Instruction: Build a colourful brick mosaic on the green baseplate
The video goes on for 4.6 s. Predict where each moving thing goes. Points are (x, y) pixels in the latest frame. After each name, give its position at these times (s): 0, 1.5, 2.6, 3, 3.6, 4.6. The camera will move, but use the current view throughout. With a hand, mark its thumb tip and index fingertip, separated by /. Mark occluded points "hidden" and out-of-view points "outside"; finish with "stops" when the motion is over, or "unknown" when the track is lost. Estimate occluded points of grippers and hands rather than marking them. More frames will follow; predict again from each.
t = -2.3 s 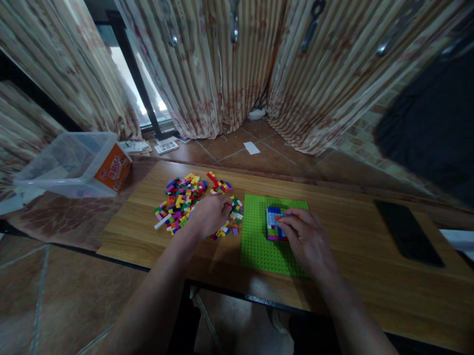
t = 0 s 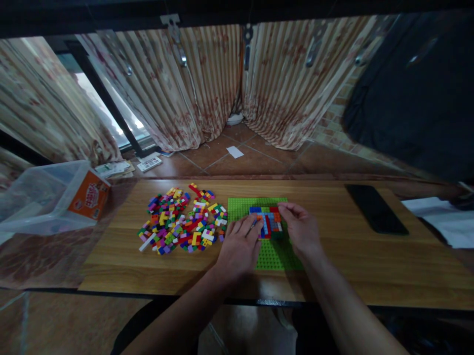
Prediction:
left hand: (260, 242)/(264, 223) (201, 212)/(200, 206) (158, 199)/(151, 192) (167, 206)/(165, 203) (186, 187)/(188, 181) (206, 204)/(217, 199)
right hand: (279, 206)/(277, 206) (276, 210)/(276, 209) (276, 212)/(276, 211) (275, 212)/(275, 212) (272, 211)/(271, 212) (273, 216)/(267, 213)

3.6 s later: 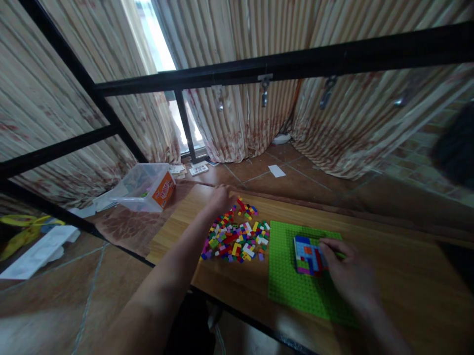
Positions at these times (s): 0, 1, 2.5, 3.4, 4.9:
small blue brick: hidden hidden (300, 244) hidden (228, 211)
small orange brick: hidden hidden (304, 246) (351, 242) hidden
left hand: (235, 198)/(236, 193) (250, 218)/(260, 216) (308, 249)/(303, 248) (302, 251)/(299, 251) (229, 206)/(228, 205)
right hand: (323, 246)/(320, 246) (324, 252)/(316, 245) (305, 248)/(300, 249) (350, 245)/(345, 246) (265, 260)/(258, 255)

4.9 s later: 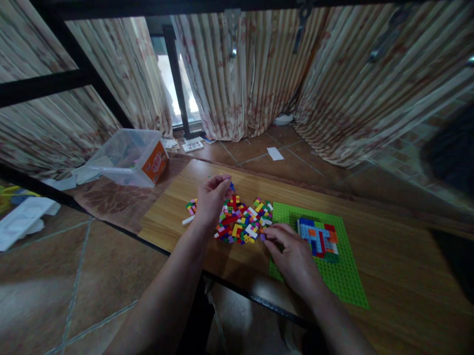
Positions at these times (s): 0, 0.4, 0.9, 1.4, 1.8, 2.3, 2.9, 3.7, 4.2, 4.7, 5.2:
small blue brick: (232, 186) (236, 188) (241, 188) (242, 187) (244, 188) (249, 189) (248, 188) (246, 187) (246, 188) (244, 187) (239, 185)
small lilac brick: (263, 237) (260, 237) (261, 235) (261, 234) (323, 230) (327, 234) (323, 234) (327, 234) hidden hidden hidden
left hand: (234, 181)/(231, 180) (239, 182)/(236, 181) (244, 184)/(240, 182) (244, 184)/(241, 182) (247, 184)/(243, 183) (253, 184)/(249, 184) (252, 184)/(248, 183) (250, 183)/(246, 183) (249, 184)/(246, 182) (248, 183)/(245, 182) (240, 182)/(238, 180)
right hand: (267, 239)/(260, 234) (262, 238)/(255, 237) (254, 236)/(249, 237) (261, 237)/(255, 234) (326, 232)/(321, 226) (330, 239)/(325, 237) (329, 239)/(318, 236) (337, 235)/(330, 231) (326, 228)/(327, 222) (324, 229)/(327, 223) (275, 241)/(271, 235)

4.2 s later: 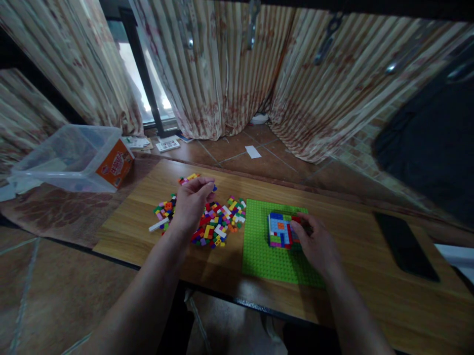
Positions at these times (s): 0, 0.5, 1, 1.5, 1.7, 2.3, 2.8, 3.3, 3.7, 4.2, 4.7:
small blue brick: (215, 188) (212, 187) (207, 186) (175, 178) (176, 179) hidden hidden hidden hidden hidden hidden
small lilac brick: hidden hidden hidden hidden hidden hidden (174, 240) (195, 225) (223, 217) (228, 219) (236, 228)
left hand: (217, 184)/(215, 182) (216, 184)/(214, 182) (208, 182)/(207, 181) (176, 174)/(176, 172) (177, 175)/(177, 175) (186, 182)/(186, 181) (178, 181)/(178, 180) (184, 191)/(184, 190) (222, 204)/(216, 218) (215, 206)/(214, 214) (212, 211)/(216, 206)
right hand: (293, 221)/(295, 215) (291, 222)/(295, 216) (245, 239)/(241, 234) (217, 249)/(210, 246) (222, 242)/(215, 240) (204, 245)/(199, 239) (178, 246)/(172, 237) (194, 230)/(194, 223) (217, 221)/(218, 214) (222, 222)/(223, 215) (231, 232)/(230, 223)

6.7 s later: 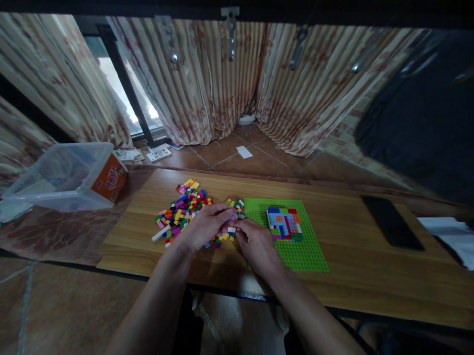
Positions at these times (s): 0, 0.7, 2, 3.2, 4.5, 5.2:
small blue brick: hidden hidden hidden (260, 226) (307, 220) (296, 226)
small lilac brick: (233, 217) (247, 221) (293, 224) hidden hidden hidden
left hand: (238, 213)/(234, 222) (251, 219)/(251, 222) (256, 220)/(257, 217) (264, 220)/(269, 216) (279, 223)/(276, 222) (273, 227)/(274, 225)
right hand: (240, 231)/(228, 229) (247, 224)/(241, 218) (294, 228)/(292, 220) (288, 218)/(291, 208) (310, 223)/(307, 224) (295, 226)/(296, 226)

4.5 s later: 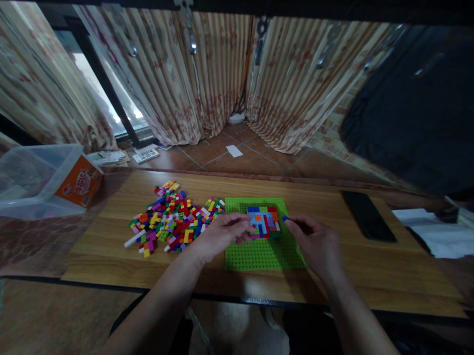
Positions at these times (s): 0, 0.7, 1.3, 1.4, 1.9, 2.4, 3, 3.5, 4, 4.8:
small blue brick: (284, 218) (274, 224) (273, 224) (274, 225) hidden hidden hidden hidden hidden hidden
small yellow brick: hidden hidden hidden hidden hidden hidden hidden hidden (235, 227) (244, 217)
left hand: (254, 223)/(254, 222) (250, 227)/(252, 225) (247, 227)/(250, 226) (248, 227)/(250, 226) (247, 227)/(249, 225) (239, 221)/(240, 219) (207, 224)/(210, 219) (202, 233)/(212, 225) (235, 228)/(241, 217) (248, 223)/(247, 212)
right hand: (287, 222)/(284, 222) (273, 225)/(275, 225) (272, 228)/(274, 226) (272, 228)/(274, 226) (280, 211)/(278, 217) (269, 216)/(275, 216) (279, 212)/(278, 218) (282, 208)/(281, 213) (243, 227)/(237, 215) (250, 222)/(249, 215)

